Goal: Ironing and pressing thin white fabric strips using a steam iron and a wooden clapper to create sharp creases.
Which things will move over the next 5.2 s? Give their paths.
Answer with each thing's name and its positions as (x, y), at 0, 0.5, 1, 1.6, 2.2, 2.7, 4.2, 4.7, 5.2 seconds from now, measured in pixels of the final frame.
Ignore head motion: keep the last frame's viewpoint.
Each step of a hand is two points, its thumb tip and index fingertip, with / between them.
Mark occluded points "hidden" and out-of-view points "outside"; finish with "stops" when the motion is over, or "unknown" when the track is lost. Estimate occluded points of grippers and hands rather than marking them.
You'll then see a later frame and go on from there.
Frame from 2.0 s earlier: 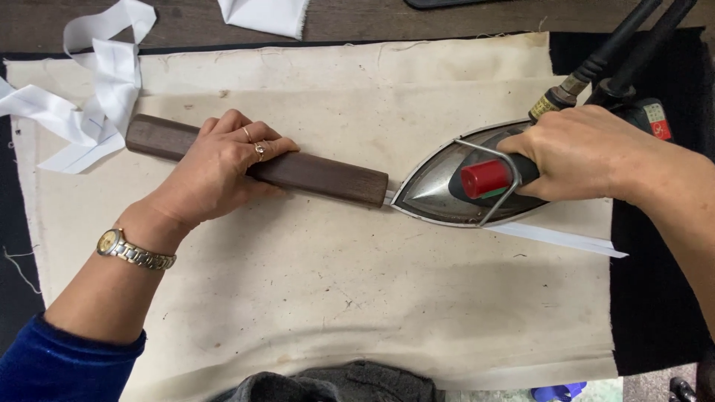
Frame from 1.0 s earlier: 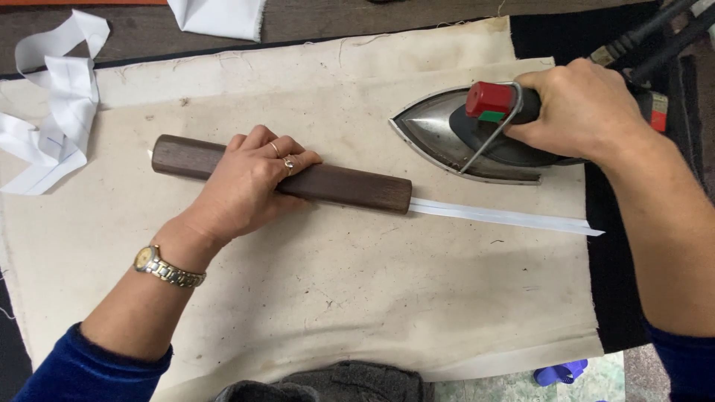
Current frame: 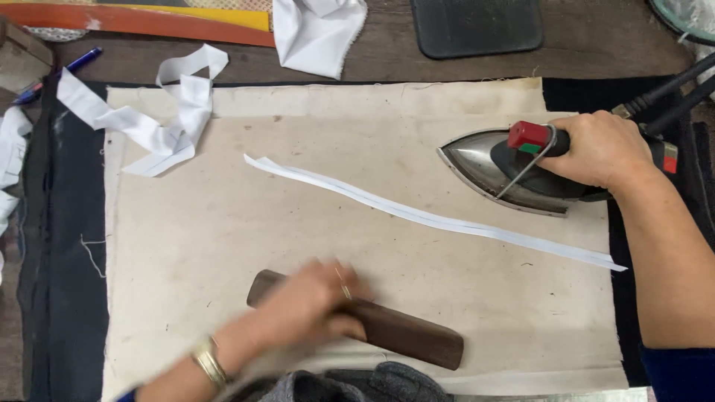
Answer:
long folded white fabric strip: (430, 220) (431, 219) (305, 188) (209, 157) (211, 176) (250, 175) stops
left hand: (365, 335)/(381, 297) (302, 180)/(287, 167) (147, 179)/(122, 177) (309, 162)/(310, 147) (333, 203)/(333, 186) (360, 194)/(361, 185) (400, 226)/(395, 223) (398, 226)/(396, 222) (400, 232)/(395, 226)
right hand: (535, 156)/(544, 153) (535, 155)/(547, 155) (542, 160)/(544, 141) (405, 164)/(399, 149) (412, 201)/(413, 193) (435, 235)/(437, 222) (445, 224)/(436, 223) stops

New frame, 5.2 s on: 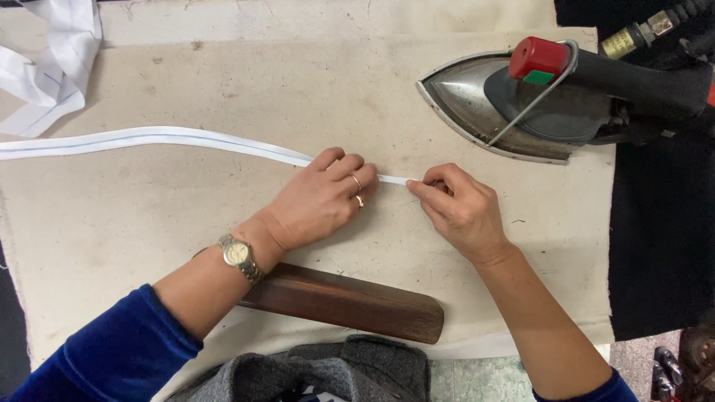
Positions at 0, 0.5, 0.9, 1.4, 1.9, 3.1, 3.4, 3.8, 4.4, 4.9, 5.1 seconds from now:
steam iron with red button: (551, 103) (551, 103) (551, 103) (551, 103) (551, 103) (551, 103) (551, 103) (551, 103) (551, 103) (553, 100) (551, 118)
left hand: (369, 198)/(364, 190) (372, 217)/(388, 187) (371, 219)/(394, 188) (378, 213)/(397, 183) (375, 215)/(395, 187) (378, 216)/(401, 186) (377, 217)/(400, 187) (378, 216)/(400, 186) stops
right hand: (422, 186)/(411, 186) (423, 188)/(411, 185) (424, 189)/(413, 186) (578, 93)/(560, 84) (431, 190)/(429, 184) (434, 195)/(422, 191) (436, 193)/(424, 189) (439, 191)/(425, 190) (584, 90)/(587, 17) (550, 93)/(566, 90) (543, 110)/(572, 119)

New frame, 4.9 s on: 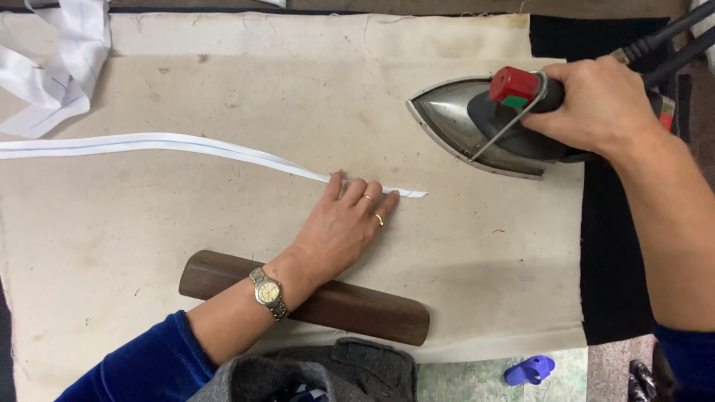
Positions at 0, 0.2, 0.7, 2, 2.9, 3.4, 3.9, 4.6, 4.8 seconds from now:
steam iron with red button: (531, 121) (529, 136) (529, 174) (509, 176) (500, 175) (492, 174) (487, 174) (472, 172) (472, 173)
left hand: (374, 218)/(394, 191) (372, 217)/(393, 190) (373, 218)/(395, 189) (360, 209)/(363, 202) (350, 185)/(352, 184) (357, 184)/(342, 186) (339, 182)/(338, 183) (323, 177)/(338, 172) (317, 176)/(325, 173)
right hand: (528, 114)/(541, 112) (522, 129)/(547, 138) (536, 180)/(543, 176) (517, 180)/(526, 179) (508, 180)/(518, 176) (498, 176)/(510, 177) (491, 178)/(506, 177) (474, 174)/(495, 177) (477, 174)/(492, 177)

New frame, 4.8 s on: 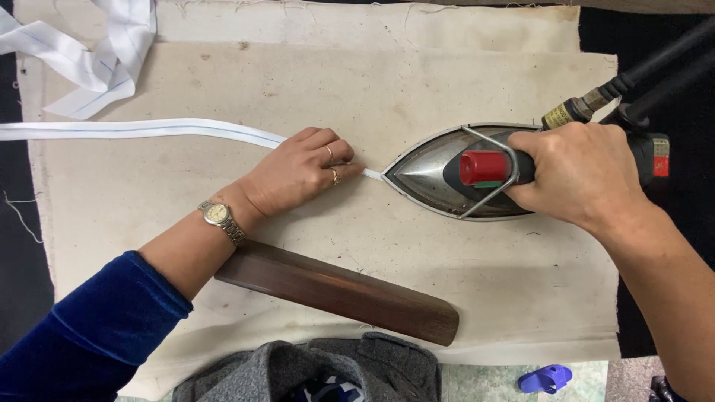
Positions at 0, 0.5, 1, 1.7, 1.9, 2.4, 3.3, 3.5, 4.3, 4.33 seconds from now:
steam iron with red button: (512, 170) (504, 168) (492, 166) (488, 164) (482, 164) (479, 163) (467, 159) (464, 159) (458, 158) (457, 158)
long folded white fabric strip: (211, 128) (211, 128) (207, 127) (206, 128) (205, 128) (201, 127) (197, 128) stops
left hand: (351, 167)/(359, 165) (348, 167)/(355, 167) (330, 163)/(347, 160) (333, 163)/(341, 161) (331, 163)/(341, 162) (323, 162)/(329, 160) (314, 162)/(319, 159) (315, 163)/(319, 160) (299, 156)/(307, 155) (298, 156)/(307, 155)
right hand: (517, 171)/(533, 175) (503, 171)/(523, 167) (496, 166)/(512, 169) (488, 163)/(507, 166) (483, 162)/(499, 160) (479, 163)/(496, 162) (467, 161)/(482, 157) (461, 159)/(479, 157) (458, 159)/(471, 156) (458, 159)/(470, 156)

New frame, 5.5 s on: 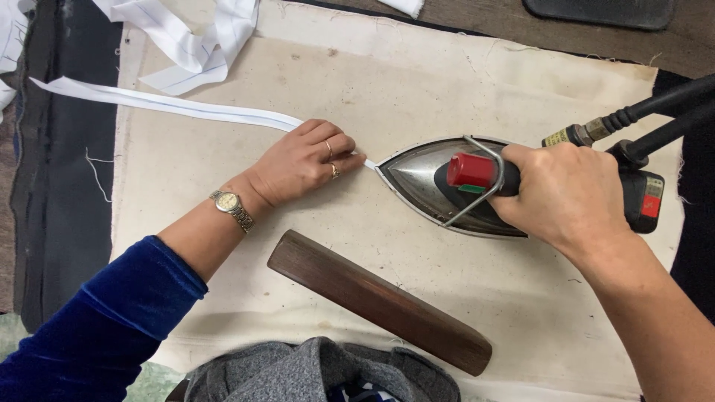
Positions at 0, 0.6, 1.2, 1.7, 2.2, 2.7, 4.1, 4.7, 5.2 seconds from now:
steam iron with red button: (503, 185) (495, 182) (486, 179) (492, 184) (494, 185) (492, 181) (524, 199) (553, 216) (570, 227)
dark wooden clapper: (380, 303) (380, 303) (380, 303) (377, 303) (192, 119) (241, 96) (268, 106) (294, 116) (324, 128)
left hand: (352, 159)/(361, 156) (341, 155)/(352, 153) (342, 156)/(349, 152) (388, 308)/(416, 295) (220, 150)/(236, 90) (257, 132)/(281, 79) (282, 141)/(312, 97) (307, 152)/(337, 108) (336, 162)/(369, 122)
right hand: (504, 187)/(516, 185) (491, 184)/(507, 177) (478, 180)/(493, 183) (489, 190)/(494, 192) (495, 193)/(497, 196) (483, 194)/(494, 189) (520, 211)/(533, 217) (548, 226)/(558, 234) (562, 239)/(572, 243)

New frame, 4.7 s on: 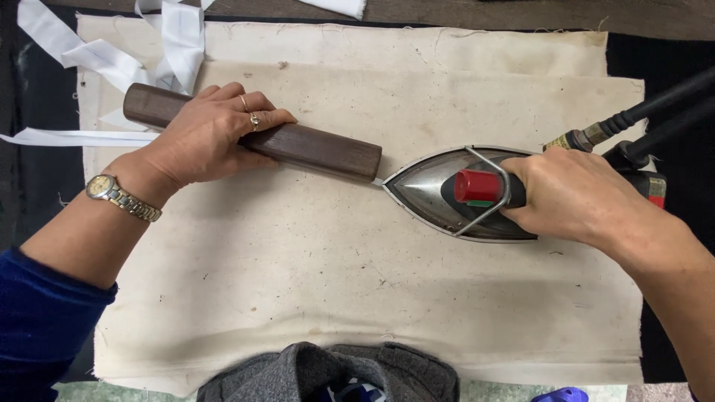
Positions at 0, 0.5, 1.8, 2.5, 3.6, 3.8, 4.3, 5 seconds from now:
steam iron with red button: (514, 194) (533, 202) (579, 223) (597, 234) (627, 242) (635, 223) (574, 132) (555, 117)
dark wooden clapper: (252, 133) (284, 140) (332, 151) (351, 156) (374, 161) (380, 162) (409, 168) (260, 87)
long folded white fabric strip: (134, 138) (134, 138) (134, 138) (134, 138) (134, 138) (134, 138) (134, 138) (264, 144)
left hand: (271, 165)/(293, 119) (300, 172)/(325, 128) (346, 184)/(372, 140) (360, 182)/(391, 145) (384, 190)/(414, 149) (389, 190)/(419, 150) (413, 198)/(445, 160) (247, 115)/(252, 103)
right hand: (510, 205)/(521, 211) (527, 215)/(538, 217) (572, 237)/(587, 244) (591, 250)/(599, 252) (616, 246)/(635, 257) (629, 210)/(642, 211) (550, 100)/(577, 94) (472, 211)/(477, 197)

